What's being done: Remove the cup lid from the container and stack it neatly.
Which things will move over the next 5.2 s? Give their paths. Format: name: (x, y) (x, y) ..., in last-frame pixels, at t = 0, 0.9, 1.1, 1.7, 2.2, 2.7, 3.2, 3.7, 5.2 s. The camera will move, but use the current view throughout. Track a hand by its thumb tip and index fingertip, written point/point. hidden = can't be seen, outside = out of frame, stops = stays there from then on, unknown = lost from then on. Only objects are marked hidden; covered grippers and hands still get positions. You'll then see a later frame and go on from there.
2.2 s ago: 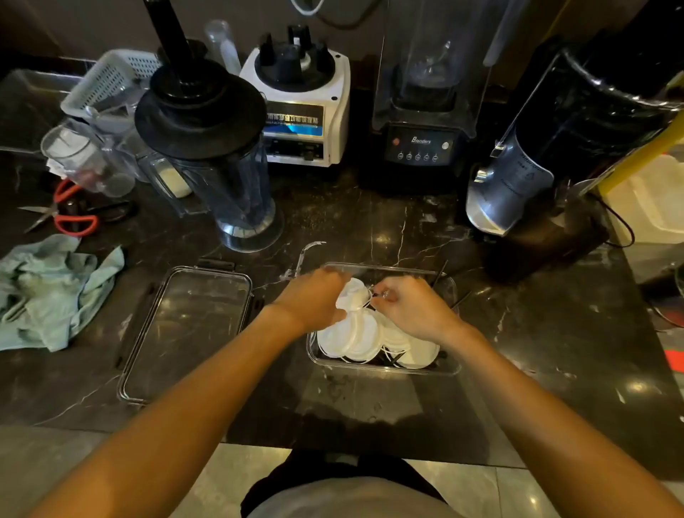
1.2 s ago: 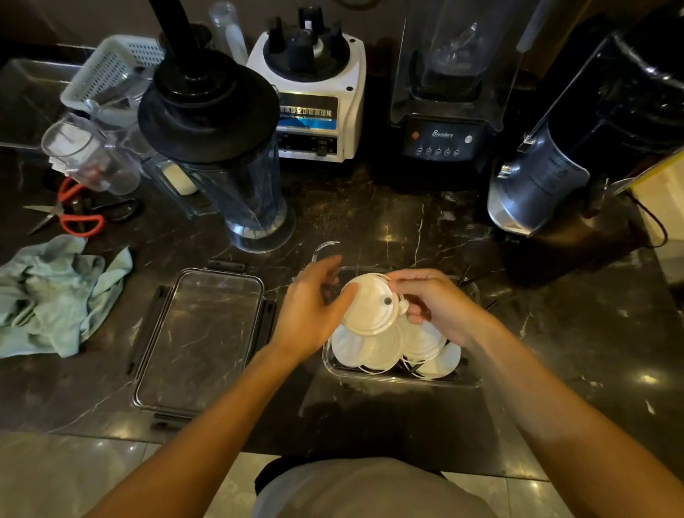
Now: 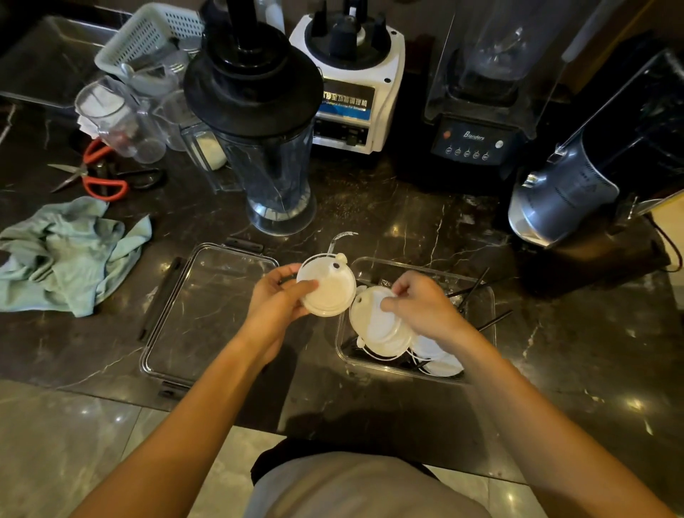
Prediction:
white cup lid stack: (326, 285) (338, 292) (327, 295) (262, 296) (237, 307) stops
white cup lid stack: hidden (378, 330) (378, 330) (378, 330) (378, 330) (378, 330) (397, 330) (393, 318) (437, 316)
white cup lid: (427, 344) (427, 344) (427, 344) (427, 344) (427, 344) (432, 335) (436, 325) (435, 337) (445, 315)
left hand: (314, 285)/(308, 272) (327, 281)/(339, 274) (314, 287)/(324, 278) (240, 292)/(242, 285) (217, 302)/(218, 297) (362, 290)/(362, 266) (399, 338)/(410, 298) (401, 308)/(398, 298) (437, 280)/(447, 296)
right hand: (384, 303)/(394, 298) (358, 291)/(365, 285) (345, 287)/(350, 284) (276, 287)/(278, 287) (247, 294)/(258, 295) (380, 275)/(380, 278) (433, 331)/(447, 311) (443, 331)/(455, 318) (443, 302)/(449, 276)

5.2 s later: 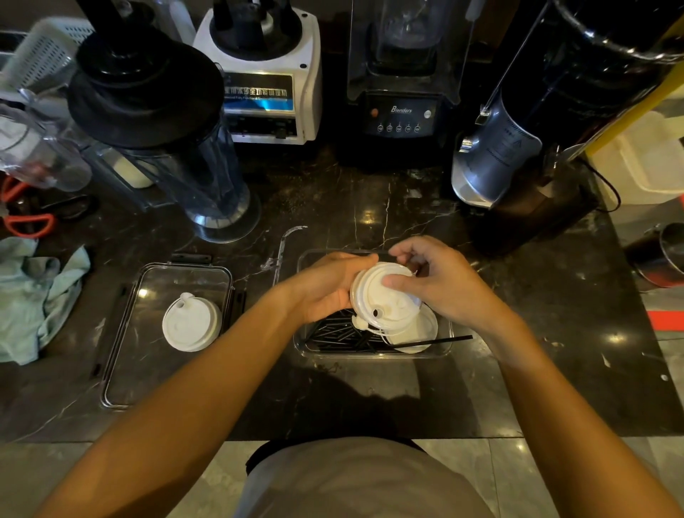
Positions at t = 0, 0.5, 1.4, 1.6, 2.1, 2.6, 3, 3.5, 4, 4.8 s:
white cup lid stack: (381, 296) (388, 288) (354, 269) (349, 267) (346, 273) (332, 283) (314, 294) (281, 286) (194, 318) (201, 322)
white cup lid: (414, 330) (414, 330) (405, 327) (406, 317) (373, 274) (331, 284) hidden hidden hidden hidden
left hand: (379, 260)/(393, 274) (369, 252)/(377, 256) (346, 270)/(347, 263) (343, 268)/(345, 257) (342, 264)/(354, 256) (320, 272)/(333, 266) (301, 281)/(316, 277) (254, 281)/(270, 271) (163, 317)/(166, 315) (172, 321)/(168, 321)
right hand: (387, 280)/(390, 254) (399, 263)/(402, 262) (408, 318)/(410, 303) (411, 307)/(411, 298) (383, 256)/(374, 244) (343, 260)/(342, 264) (327, 273)/(324, 271) (286, 271)/(288, 274) (196, 300)/(205, 305) (202, 308)/(211, 307)

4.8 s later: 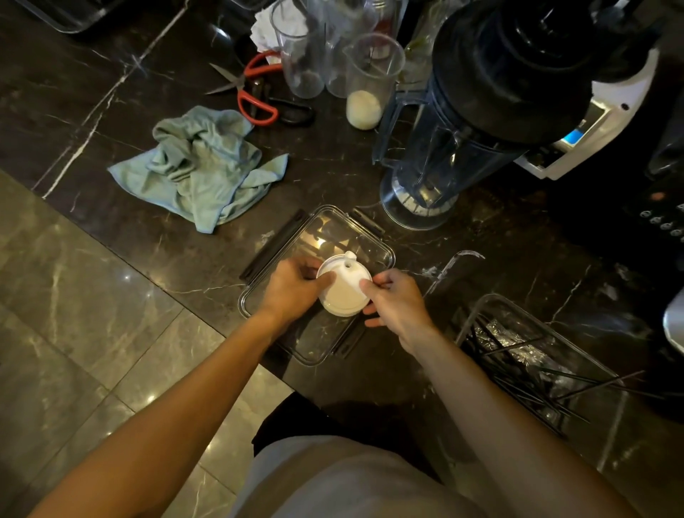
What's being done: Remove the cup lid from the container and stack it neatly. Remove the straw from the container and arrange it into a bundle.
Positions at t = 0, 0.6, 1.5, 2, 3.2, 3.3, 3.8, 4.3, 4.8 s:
bundle of black straws: (518, 374) (518, 374) (523, 404) (518, 393) (544, 382) (550, 384) (571, 382) (582, 380) (578, 369)
left hand: (331, 274)/(325, 270) (461, 287)/(460, 273) (495, 418)/(505, 355) (484, 402)/(499, 366) (511, 393)/(516, 380) (521, 399)/(526, 379) (531, 386)/(539, 373) (538, 396)/(549, 381) (557, 389)/(572, 383)
right hand: (364, 280)/(369, 282) (484, 312)/(483, 317) (585, 463)/(571, 444) (570, 423)/(575, 365) (631, 431)/(632, 408) (639, 432)/(641, 411) (681, 423)/outside (652, 399)/(650, 407) (654, 388)/(642, 386)

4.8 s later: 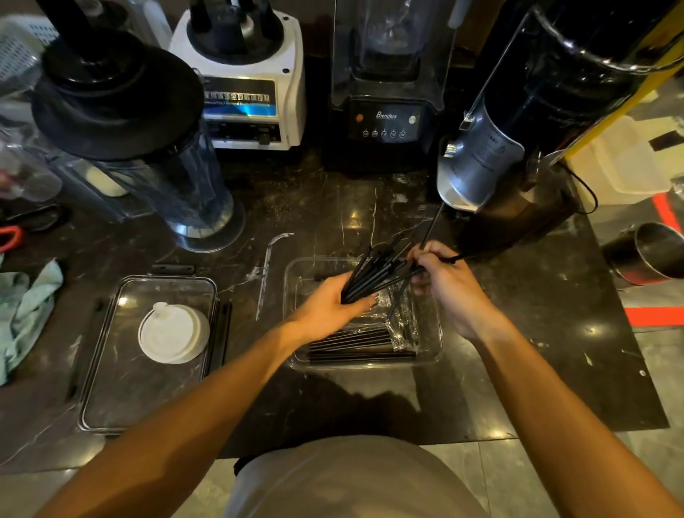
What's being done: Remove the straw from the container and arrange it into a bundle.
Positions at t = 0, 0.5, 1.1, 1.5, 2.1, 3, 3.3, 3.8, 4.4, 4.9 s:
bundle of black straws: (369, 277) (336, 273) (334, 275) (341, 280) (348, 292) (351, 299) (352, 302) (328, 276) (292, 268) (286, 271)
small bunch of black straws: (356, 345) (356, 345) (356, 345) (356, 345) (356, 345) (356, 345) (356, 345) (356, 345) (356, 345) (335, 352)
left hand: (371, 301)/(377, 289) (356, 276)/(361, 273) (357, 277)/(365, 270) (364, 281)/(365, 279) (369, 301)/(373, 291) (369, 299)/(377, 293) (371, 297)/(376, 294) (338, 258)/(346, 254) (295, 246)/(303, 239) (289, 249)/(297, 240)
right hand: (418, 255)/(411, 259) (445, 227)/(437, 231) (377, 261)/(374, 271) (360, 261)/(364, 265) (354, 265)/(355, 279) (356, 242)/(345, 239) (356, 232)/(333, 237) (382, 308)/(379, 310) (366, 341)/(352, 310) (365, 334)/(356, 314)

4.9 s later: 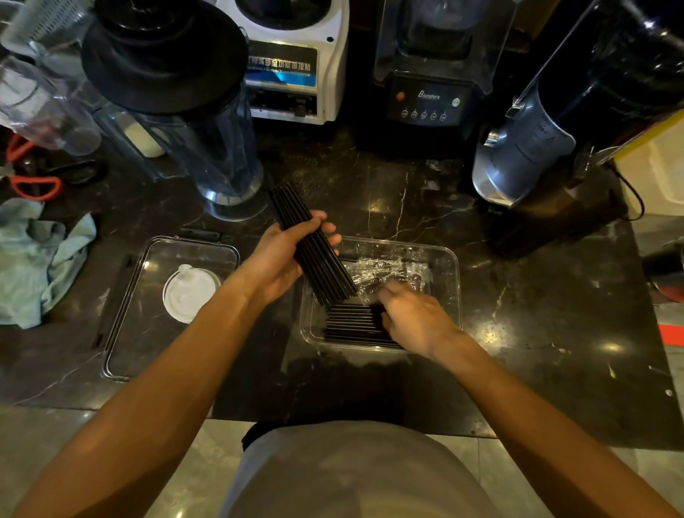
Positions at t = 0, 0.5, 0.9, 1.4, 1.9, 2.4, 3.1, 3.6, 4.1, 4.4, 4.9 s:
bundle of black straws: (311, 246) (314, 249) (312, 249) (311, 247) (307, 250) (279, 219) (349, 270) (341, 261) (292, 246) (252, 262) (155, 317)
small bunch of black straws: (361, 326) (362, 326) (360, 307) (360, 303) (356, 307) (398, 291) (366, 250) (352, 250) hidden hidden hidden
left hand: (316, 223)/(325, 216) (321, 227)/(330, 220) (318, 228)/(327, 221) (318, 224)/(328, 218) (312, 224)/(321, 217) (282, 193)/(290, 186) (354, 242)/(366, 242) (346, 229)/(354, 229) (283, 205)/(285, 207) (249, 225)/(252, 234) (165, 279)/(172, 290)
right hand: (382, 318)/(374, 298) (392, 337)/(372, 290) (387, 314)/(373, 293) (384, 312)/(379, 287) (375, 314)/(369, 305) (381, 272)/(378, 287) (364, 259)/(361, 258) (356, 267)/(352, 262) (379, 226)/(340, 231) (330, 231)/(293, 243) (205, 356)/(200, 327)

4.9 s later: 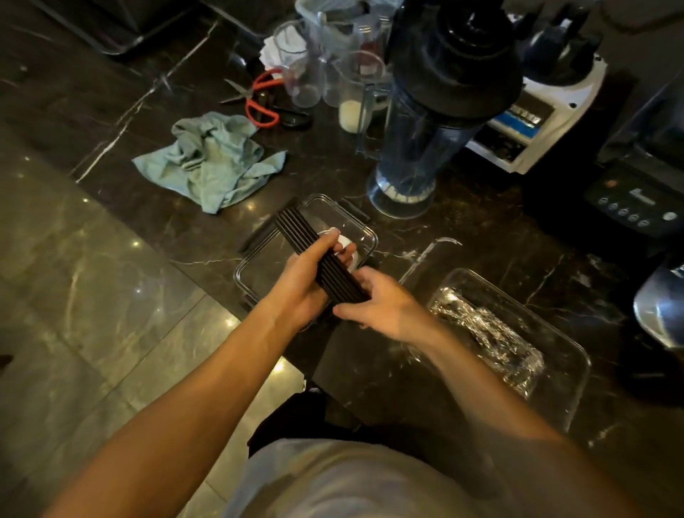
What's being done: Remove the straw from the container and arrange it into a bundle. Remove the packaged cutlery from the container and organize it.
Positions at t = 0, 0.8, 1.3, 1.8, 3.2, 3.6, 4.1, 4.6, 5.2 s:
bundle of black straws: (321, 258) (302, 269) (312, 270) (312, 273) (322, 273) stops
plastic-wrapped black cutlery: (489, 337) (489, 337) (489, 337) (489, 337) (473, 361) (468, 362) (469, 364) (480, 351) (481, 359)
left hand: (341, 234)/(340, 245) (296, 287)/(302, 244) (301, 283)/(317, 247) (296, 295)/(304, 236) (466, 344)/(475, 329) (460, 365)/(468, 351) (450, 367)/(476, 336) (471, 326)/(480, 319) (459, 373)/(459, 368)
right hand: (334, 311)/(339, 286) (334, 299)/(340, 276) (331, 304)/(346, 270) (333, 309)/(354, 267) (489, 369)/(490, 358) (511, 375)/(507, 375) (504, 359)/(499, 355) (531, 375)/(511, 368) (526, 375)/(502, 363)

